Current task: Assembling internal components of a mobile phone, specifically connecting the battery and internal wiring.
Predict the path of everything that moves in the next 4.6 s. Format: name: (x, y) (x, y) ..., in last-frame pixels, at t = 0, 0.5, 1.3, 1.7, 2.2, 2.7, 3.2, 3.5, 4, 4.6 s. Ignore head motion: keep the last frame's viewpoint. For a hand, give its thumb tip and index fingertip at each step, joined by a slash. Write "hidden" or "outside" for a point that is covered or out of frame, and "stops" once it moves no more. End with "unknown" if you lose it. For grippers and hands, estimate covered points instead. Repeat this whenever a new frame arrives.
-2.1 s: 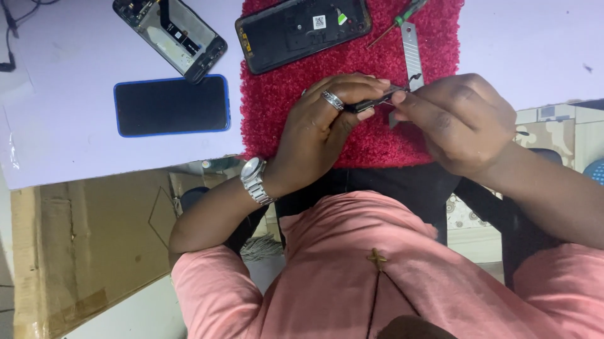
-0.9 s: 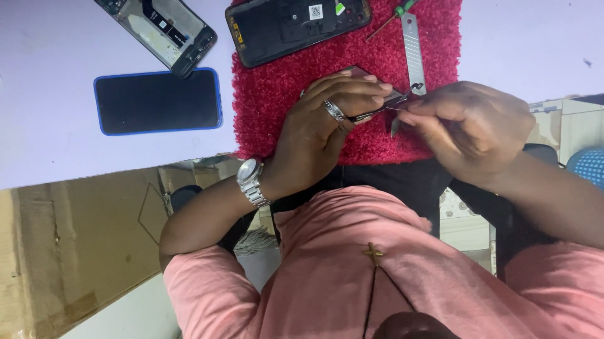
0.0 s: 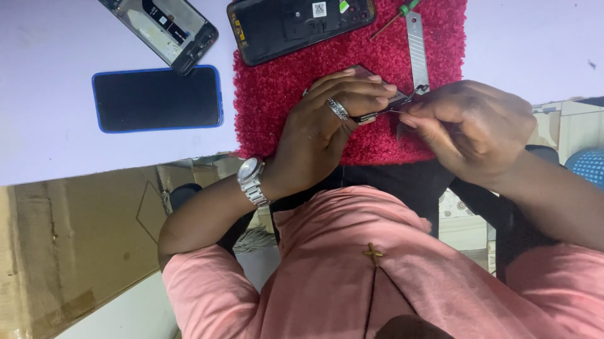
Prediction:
white and black wire lead with metal probe tips: (400, 117) (397, 116) (391, 123) (391, 124) (389, 125) (390, 121) (402, 121) (409, 120) (418, 120) (398, 117)
left hand: (358, 111)/(388, 100) (356, 111)/(391, 101) (356, 110)/(381, 111) (357, 110)/(381, 112) (362, 115)/(385, 114) (368, 116)/(388, 116) (361, 113)/(391, 115) (349, 115)/(388, 110) (355, 112)/(384, 98) (359, 108)/(357, 85)
right hand: (404, 119)/(414, 115) (399, 120)/(411, 119) (393, 129)/(406, 131) (392, 130)/(406, 130) (390, 129)/(407, 132) (394, 128)/(408, 127) (395, 129)/(403, 124) (393, 126)/(407, 122) (379, 137)/(410, 88) (411, 113)/(411, 110)

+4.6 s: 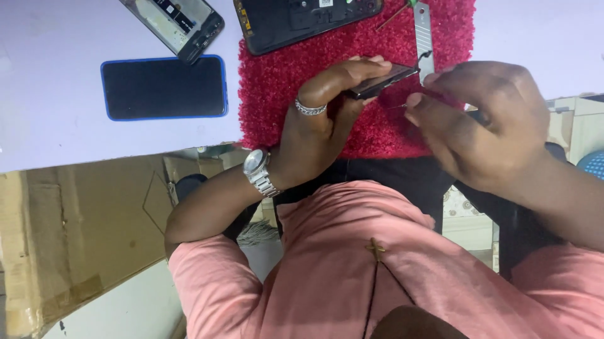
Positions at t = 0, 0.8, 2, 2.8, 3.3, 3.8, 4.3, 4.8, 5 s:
flat phone battery: (382, 80) (376, 75) (372, 76) stops
white and black wire lead with metal probe tips: (402, 107) (425, 133) (448, 102) (441, 86) (441, 107) (438, 110) (426, 120) (418, 125) (418, 121)
left hand: (363, 98)/(361, 73) (357, 91)/(362, 81) (360, 98)/(369, 105) (367, 101)/(376, 100) (370, 104)/(373, 97) (372, 104)/(374, 99) (375, 109)/(379, 113) (369, 107)/(375, 116) (369, 109)/(375, 112)
right hand: (416, 103)/(416, 100) (394, 76)/(404, 49) (435, 132)/(442, 124) (407, 104)/(408, 101) (411, 107)/(417, 114) (412, 110)/(412, 111) (418, 121)/(406, 118) (404, 121)/(401, 120) (405, 121)/(397, 118)

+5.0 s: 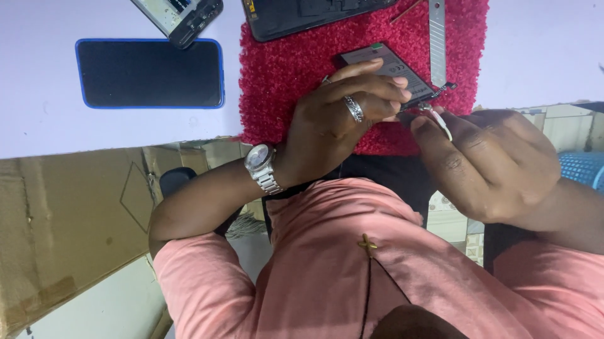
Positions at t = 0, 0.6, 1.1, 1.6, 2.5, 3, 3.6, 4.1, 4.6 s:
flat phone battery: (390, 75) (392, 72) (403, 73) (403, 73) (402, 67) (404, 68) (400, 66) stops
white and black wire lead with metal probe tips: (442, 125) (448, 127) (465, 122) (463, 124) (444, 110) (432, 116) (437, 124) (424, 122) (418, 124)
left hand: (388, 110)/(395, 113) (375, 109)/(392, 113) (396, 107)/(395, 99) (386, 105)/(392, 98) (377, 89)/(383, 81) (378, 89)/(385, 82) (370, 96)/(386, 84) stops
right hand: (427, 124)/(419, 121) (413, 136)/(429, 122) (456, 117)/(492, 105) (483, 131)/(494, 103) (473, 98)/(471, 92) (452, 125)/(438, 115) (480, 109)/(473, 104) (445, 83)/(448, 81) (439, 82)/(441, 76)

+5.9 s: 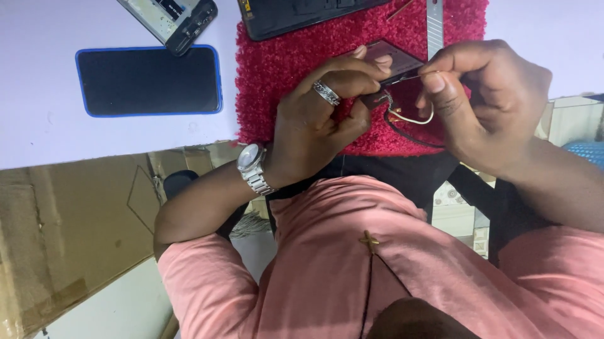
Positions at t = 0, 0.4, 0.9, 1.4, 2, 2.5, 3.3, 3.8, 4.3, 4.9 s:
flat phone battery: (386, 64) (383, 64) (383, 65) (378, 61) stops
white and black wire lead with metal probe tips: (415, 121) (412, 123) (405, 126) (412, 123) (413, 118) (406, 121) (405, 131) (407, 133) (407, 131) (416, 131)
left hand: (362, 95)/(378, 88) (360, 94)/(376, 87) (357, 95)/(371, 94) (359, 93)/(376, 88) (357, 98)/(374, 91) (354, 95)/(374, 89) (358, 100)/(374, 99) (357, 96)/(375, 98) (359, 96)/(376, 97) (374, 100)/(379, 101)
right hand: (434, 74)/(433, 69) (431, 77)/(424, 81) (422, 92)/(420, 82) (429, 77)/(423, 81) (437, 82)/(423, 81) (423, 91)/(419, 82) (424, 115)/(424, 104) (434, 114)/(431, 105) (433, 111)/(430, 101) (432, 96)/(429, 90)

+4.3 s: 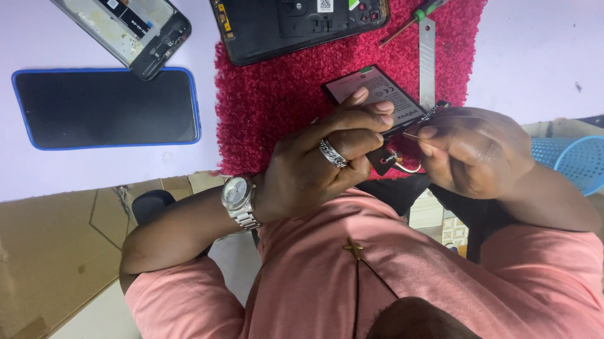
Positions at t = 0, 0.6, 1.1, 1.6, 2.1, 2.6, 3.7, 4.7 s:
left hand: (359, 133)/(379, 137) (374, 136)/(382, 141) (378, 141)/(378, 142) (366, 134)/(379, 138) (375, 149)/(379, 144) (376, 147)/(380, 143) (379, 144)/(383, 140) (381, 148)/(379, 142)
right hand: (432, 146)/(429, 135) (436, 138)/(431, 129) (433, 144)/(429, 133) (426, 140)/(427, 130) (431, 129)/(431, 125) (435, 134)/(431, 127) (434, 137)/(437, 126) (427, 152)/(428, 139)

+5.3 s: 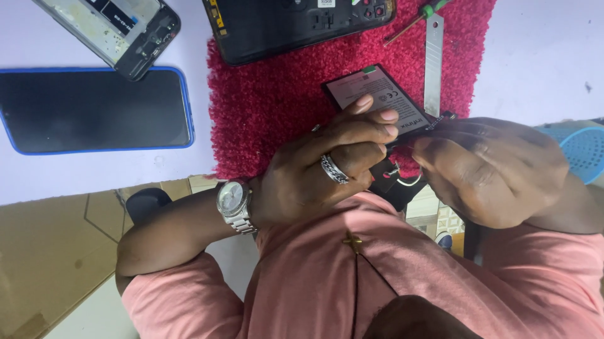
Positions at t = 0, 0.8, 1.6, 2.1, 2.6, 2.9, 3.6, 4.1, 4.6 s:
flat phone battery: (377, 105) (377, 107) (376, 109) (380, 105) (377, 105) (377, 106) (375, 105) (373, 104) (400, 136)
white and black wire lead with metal probe tips: (410, 184) (407, 185) (429, 187) (438, 182) (431, 181) (432, 184) (434, 184) (435, 180) (441, 185)
left hand: (380, 155)/(383, 155) (379, 151)/(384, 148) (369, 148)/(380, 152) (351, 143)/(375, 146) (352, 142)/(375, 143) (354, 143)/(376, 144) (352, 142)/(375, 145) (348, 141)/(373, 142) (362, 155)/(382, 157)
right hand: (423, 156)/(420, 143) (417, 166)/(414, 149) (442, 197)/(447, 114) (494, 124)/(468, 73) (397, 136)/(405, 118) (404, 133)/(407, 123) (402, 141)/(401, 126) (399, 135)/(399, 126) (397, 141)/(406, 134)

